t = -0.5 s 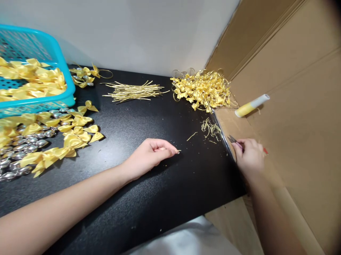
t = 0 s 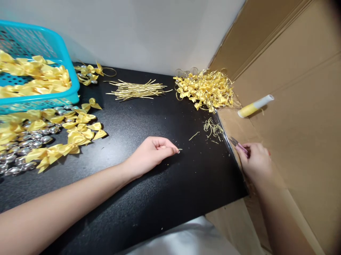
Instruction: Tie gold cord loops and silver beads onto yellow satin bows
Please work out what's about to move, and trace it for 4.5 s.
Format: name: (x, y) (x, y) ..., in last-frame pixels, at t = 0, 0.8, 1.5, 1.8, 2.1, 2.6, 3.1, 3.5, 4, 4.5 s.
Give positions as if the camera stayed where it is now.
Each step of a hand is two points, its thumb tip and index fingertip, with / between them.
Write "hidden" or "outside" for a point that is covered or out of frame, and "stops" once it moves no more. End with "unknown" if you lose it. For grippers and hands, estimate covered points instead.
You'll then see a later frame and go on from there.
pink thread snips: (240, 147) (190, 158) (188, 156) (190, 156) (236, 144) (241, 150) stops
gold cord: (179, 149) (179, 153) hidden hidden hidden (156, 139) (154, 140) (153, 140) (153, 140) (157, 165)
left hand: (177, 151)/(176, 157) (177, 153)/(176, 159) (180, 156)/(177, 162) (180, 156)/(179, 162) (179, 156)/(179, 162) (181, 158)/(178, 164) (177, 164)/(170, 168) (177, 161)/(170, 168) (178, 165)/(180, 169) (193, 227)/(181, 230)
right hand: (237, 147)/(241, 148) (189, 159)/(186, 159) (187, 159)/(185, 159) (189, 156)/(187, 160) (230, 145)/(230, 143) (239, 150)/(239, 146) (171, 151)/(172, 155) (166, 150)/(170, 152) (213, 122)/(218, 130) (163, 160)/(156, 179)

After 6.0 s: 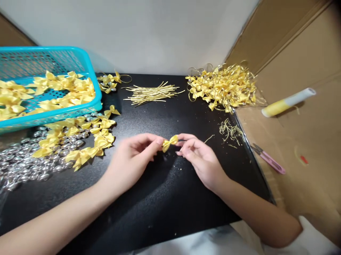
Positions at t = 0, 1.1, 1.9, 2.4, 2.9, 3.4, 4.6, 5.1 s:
yellow satin bow: (170, 143) (172, 156) (176, 157) stops
left hand: (160, 142)/(159, 148) (170, 151)/(169, 149) (178, 163)/(177, 155) (178, 163)/(177, 155) (178, 162)/(177, 154) (178, 161)/(177, 155) (166, 163)/(163, 153) (175, 167)/(175, 154)
right hand: (184, 148)/(186, 153) (182, 166)/(174, 168) (183, 166)/(195, 179) (181, 166)/(193, 177) (181, 167)/(194, 176) (181, 167)/(192, 176) (179, 159)/(183, 171) (177, 160)/(175, 165)

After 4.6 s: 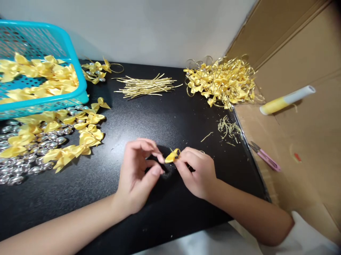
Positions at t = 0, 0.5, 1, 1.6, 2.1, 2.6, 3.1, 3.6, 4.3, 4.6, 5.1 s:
gold cord: (203, 152) hidden hidden hidden hidden (174, 160) (174, 159) (173, 160) (177, 164) (179, 167) (181, 170)
left hand: (162, 163)/(158, 152) (172, 167)/(172, 153) (173, 168)/(177, 155) (168, 161)/(174, 147) (168, 158)/(171, 148) (168, 160)/(171, 148) (168, 161)/(172, 148) (169, 163)/(173, 150) (170, 163)/(175, 150) (172, 164)/(175, 151) (175, 161)/(178, 147)
right hand: (176, 159)/(180, 171) (174, 160)/(171, 164) (174, 159)/(173, 165) (179, 162)/(181, 171) (179, 163)/(184, 173) (178, 163)/(184, 174) (178, 163)/(185, 174) (178, 162)/(181, 174) (175, 160)/(176, 170) (174, 161)/(175, 170) (175, 154)/(173, 155)

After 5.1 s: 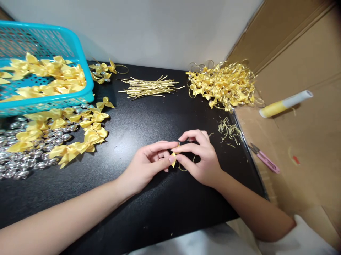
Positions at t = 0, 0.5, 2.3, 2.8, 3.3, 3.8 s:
gold cord: (183, 169) (198, 162) (182, 134) (178, 133) (185, 134) (180, 133)
yellow satin bow: (174, 157) (177, 155) (150, 132) stops
left hand: (177, 160)/(180, 146) (179, 159)/(182, 148) (91, 104)/(94, 114) (93, 102)/(89, 111) (183, 138)/(179, 126) (181, 146)/(174, 142)
right hand: (177, 153)/(175, 154) (200, 135)/(199, 138) (212, 128)/(214, 128) (200, 133)/(202, 129) (183, 143)/(185, 141) (180, 146)/(188, 145)

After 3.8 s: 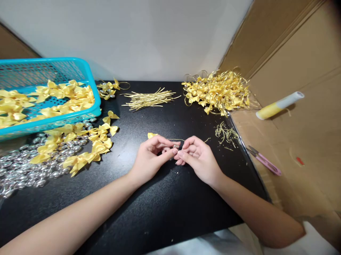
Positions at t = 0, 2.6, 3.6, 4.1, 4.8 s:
gold cord: (176, 140) (142, 124) (156, 158) (179, 168) (187, 160)
yellow satin bow: (152, 135) (179, 153) (176, 145) (179, 146) (175, 142)
left hand: (177, 152)/(171, 148) (95, 90)/(91, 88) (180, 161)/(179, 163) (176, 145)/(175, 139) (172, 143)/(171, 144)
right hand: (176, 152)/(185, 150) (175, 157)/(173, 153) (173, 167)/(175, 164) (233, 199)/(234, 188) (192, 142)/(192, 142)

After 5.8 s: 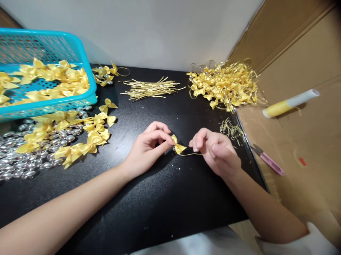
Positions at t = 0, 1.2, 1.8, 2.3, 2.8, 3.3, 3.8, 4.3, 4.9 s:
gold cord: (191, 154) (181, 151) (180, 151) (179, 151) (183, 151) (186, 150) hidden hidden (195, 128)
yellow satin bow: (177, 145) (175, 152) (175, 153) (175, 154) (176, 151) (178, 152) (182, 159) (183, 151) (174, 139)
left hand: (175, 141)/(172, 147) (177, 157)/(185, 152) (175, 156)/(186, 153) (174, 156)/(187, 152) (177, 155)/(187, 149) (174, 156)/(190, 148) (177, 155)/(178, 160) (178, 151)/(180, 148) (172, 141)/(174, 141)
right hand: (210, 147)/(214, 158) (182, 156)/(199, 164) (182, 158)/(199, 164) (179, 155)/(197, 164) (177, 157)/(185, 165) (188, 141)/(187, 144) (179, 155)/(179, 157) (183, 144)/(184, 148) (224, 114)/(227, 115)

